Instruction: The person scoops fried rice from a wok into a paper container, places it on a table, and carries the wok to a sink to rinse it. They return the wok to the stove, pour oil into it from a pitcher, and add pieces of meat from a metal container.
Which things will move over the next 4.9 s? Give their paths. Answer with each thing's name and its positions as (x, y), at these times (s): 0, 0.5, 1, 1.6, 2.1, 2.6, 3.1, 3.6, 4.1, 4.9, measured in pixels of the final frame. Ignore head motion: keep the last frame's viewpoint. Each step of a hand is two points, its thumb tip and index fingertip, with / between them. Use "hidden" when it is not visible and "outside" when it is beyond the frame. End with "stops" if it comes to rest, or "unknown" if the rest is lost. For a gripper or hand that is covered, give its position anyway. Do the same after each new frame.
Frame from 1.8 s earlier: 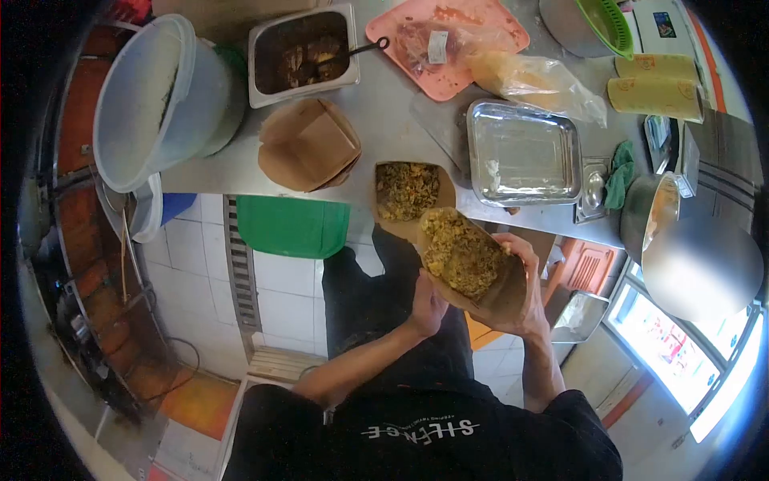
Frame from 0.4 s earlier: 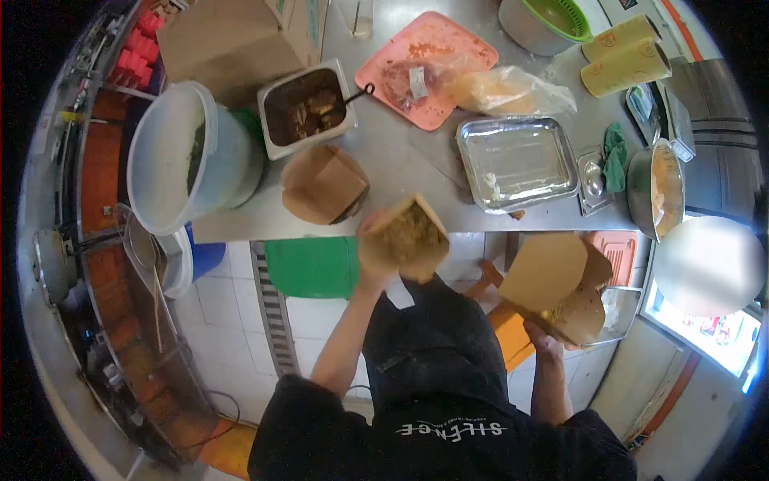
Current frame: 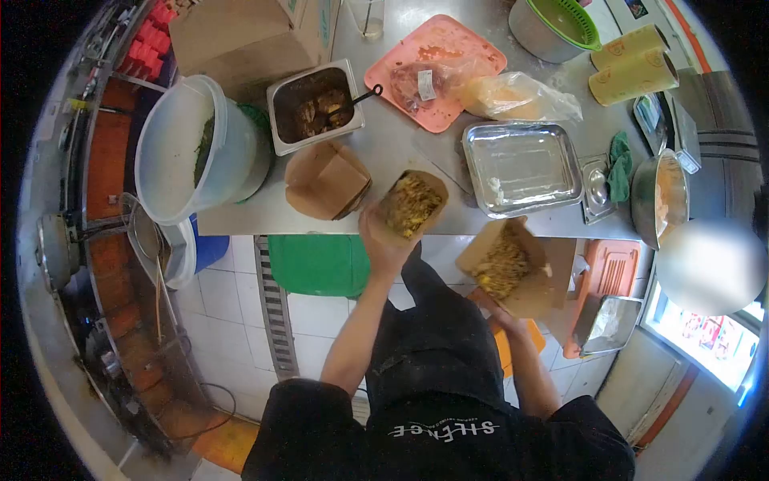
brown paper box of fried rice: (411, 206) (395, 206) (396, 200) (396, 200) (396, 200) (396, 200) hidden hidden hidden hidden
brown paper box of fried rice: (506, 263) (445, 211) (450, 206) (450, 206) (450, 206) hidden hidden hidden hidden hidden
left hand: (423, 227)/(379, 198) (392, 237)/(370, 216) (414, 308)/(395, 284) (326, 253)/(278, 241) (342, 397)/(339, 397) (350, 388)/(355, 387) (266, 429)/(273, 427) (204, 426)/(208, 425) (153, 450)/(152, 445) (140, 439)/(142, 440)
right hand: (491, 292)/(509, 273) (430, 236)/(476, 213) (420, 289)/(410, 293) (367, 357)/(365, 347) (353, 114)/(363, 116) (374, 126)/(379, 121) (237, 391)/(239, 387) (184, 384)/(184, 379) (133, 448)/(132, 445) (130, 447)/(130, 445)

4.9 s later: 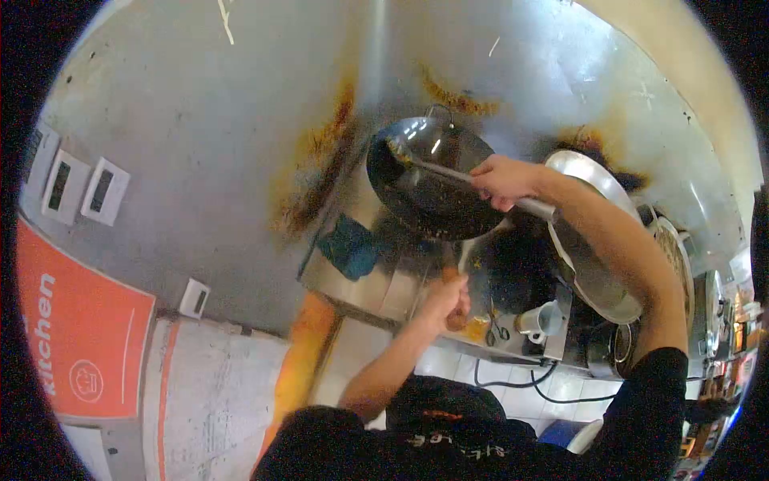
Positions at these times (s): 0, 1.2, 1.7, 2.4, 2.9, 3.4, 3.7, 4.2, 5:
black wok with wooden handle: (435, 178) (436, 177) (445, 97) (629, 468) outside hidden hidden hidden hidden
long metal spatula: (463, 179) (525, 202) (409, 174) outside outside outside outside hidden hidden
left hand: (466, 273)/(463, 288) (452, 267)/(445, 276) (441, 291)/(444, 293) outside outside unknown
right hand: (483, 192)/(488, 201) (542, 203)/(559, 206) (521, 328)/(524, 313) outside unknown

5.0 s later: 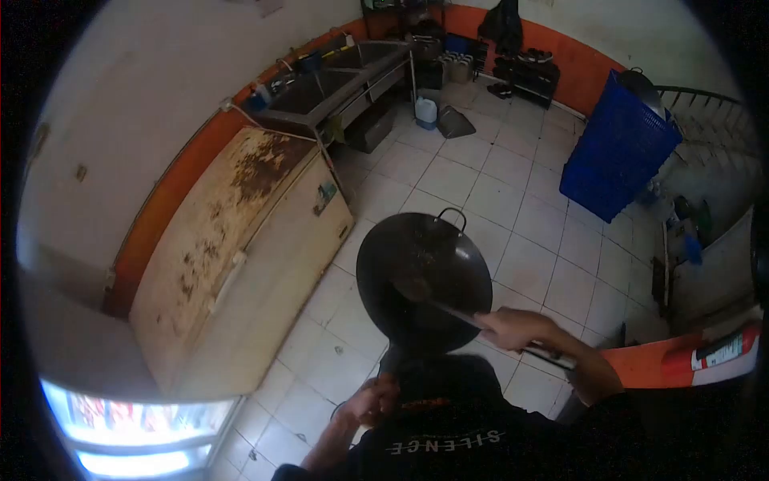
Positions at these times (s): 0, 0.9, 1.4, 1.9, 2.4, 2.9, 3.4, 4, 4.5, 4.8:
black wok with wooden handle: (423, 283) (412, 63) (422, 39) (428, 32) (434, 34) (413, 22) (344, 35) (315, 65) (307, 75) (305, 79)
long metal spatula: (481, 322) (434, 60) (443, 33) (446, 40) (447, 37) (421, 14) (362, 34) (331, 51) (326, 69) (327, 72)
left hand: (395, 386)/(394, 392) (395, 82)/(391, 84) (425, 48)/(423, 47) (439, 34)/(437, 33) (444, 36)/(443, 36) (418, 26)/(418, 29) (358, 38)/(367, 40) (327, 62)/(332, 64) (322, 69)/(327, 69) (322, 73)/(327, 73)
right hand: (485, 332)/(487, 331) (437, 58)/(439, 63) (445, 32)/(448, 32) (443, 40)/(445, 41) (446, 38)/(448, 39) (435, 9)/(428, 11) (367, 32)/(365, 33) (327, 50)/(325, 56) (293, 99)/(294, 100) (313, 69)/(323, 70)

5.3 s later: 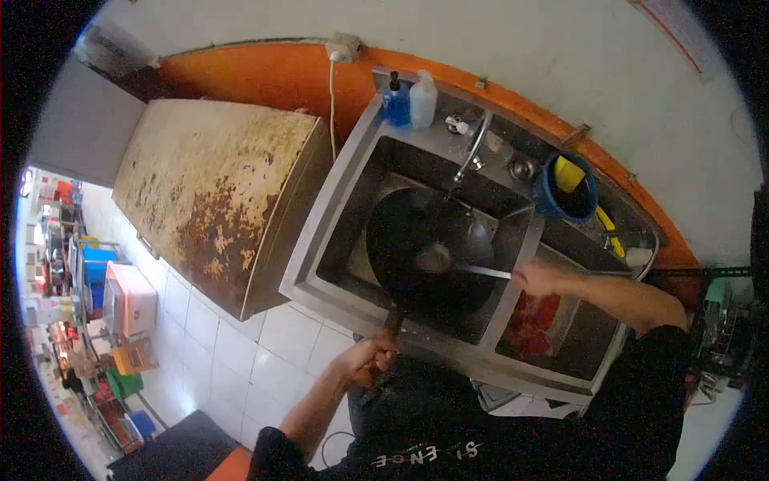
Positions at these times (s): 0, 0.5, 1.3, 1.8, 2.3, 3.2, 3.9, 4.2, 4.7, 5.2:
black wok with wooden handle: (429, 249) (422, 250) (405, 240) (417, 255) (421, 256) (423, 259) (419, 261) (408, 244) (388, 245) (380, 261)
long metal spatula: (495, 273) (487, 224) (518, 195) (506, 270) (468, 259) (480, 304) (517, 219) (548, 220) (509, 247) (523, 251)
left hand: (395, 346)/(390, 350) (368, 346)/(366, 341) (358, 350)/(356, 347) (365, 346)/(366, 344) (402, 353)/(399, 356) (415, 361)/(414, 362) (387, 376)/(385, 374) (382, 384)/(375, 375) (389, 403)/(381, 394) (375, 414)/(369, 405)
right hand: (511, 280)/(515, 279) (506, 226)/(510, 219) (531, 201)/(538, 194) (524, 258)/(529, 257) (488, 261)/(496, 262) (469, 300)/(480, 316) (532, 225)/(532, 217) (563, 230)/(559, 217) (518, 268)/(519, 266) (542, 269)/(529, 278)

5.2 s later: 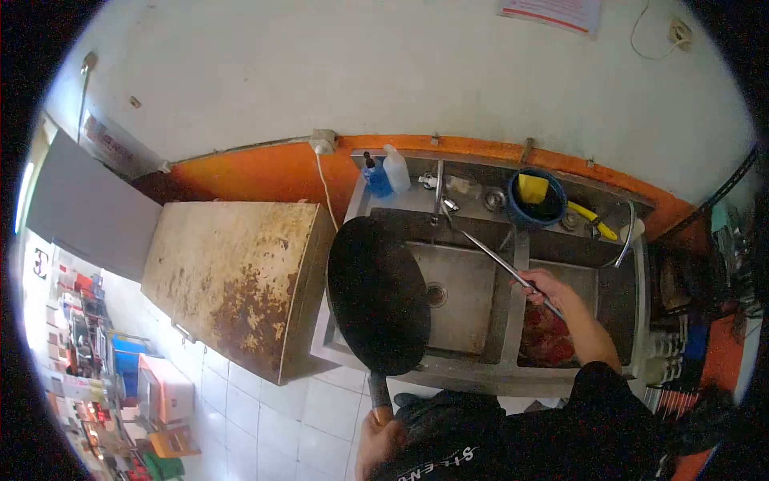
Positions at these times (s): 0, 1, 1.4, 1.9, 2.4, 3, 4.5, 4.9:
black wok with wooden handle: (379, 295) (335, 343) (234, 353) (146, 422) (148, 472) outside hidden hidden
long metal spatula: (502, 262) (485, 381) (416, 375) (215, 389) (171, 428) (152, 445) outside hidden
chrome tap handle: (451, 203) (380, 283) hidden hidden hidden hidden hidden hidden
left hand: (398, 423)/(393, 417) (339, 427)/(334, 432) (271, 434)/(272, 427) (188, 477)/(189, 473) unknown
right hand: (524, 272)/(515, 283) (469, 418)/(475, 415) (385, 412)/(401, 402) (217, 419)/(224, 415) unknown

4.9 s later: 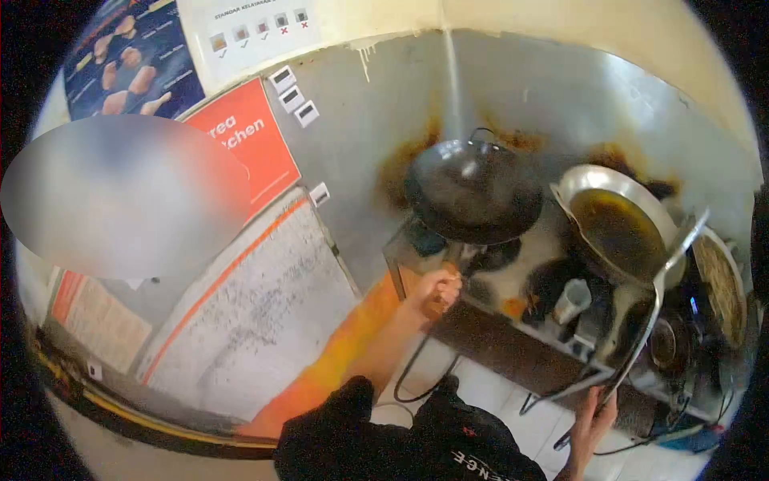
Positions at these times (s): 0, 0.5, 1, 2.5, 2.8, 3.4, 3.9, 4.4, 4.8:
black wok with wooden handle: (473, 192) (477, 170) (488, 171) (511, 179) (511, 179) (511, 179) (500, 172) (478, 164) (478, 164)
long metal spatula: (640, 339) (510, 220) (504, 201) (493, 207) (493, 207) (493, 207) (493, 207) (506, 196) (504, 187)
left hand: (452, 275)/(449, 276) (456, 219)/(455, 220) (471, 220)/(471, 225) (432, 278)/(438, 291) (458, 283)/(447, 286) (436, 269)/(440, 279) (474, 217)/(480, 221) (435, 290)/(440, 297) (441, 286)/(442, 287)
right hand: (596, 391)/(594, 394) (501, 220)/(502, 219) (496, 187)/(492, 193) (602, 336)/(598, 339) (600, 341)/(597, 343) (559, 314)/(559, 317) (506, 222)/(520, 224) (506, 191)/(513, 197) (499, 186)/(504, 188)

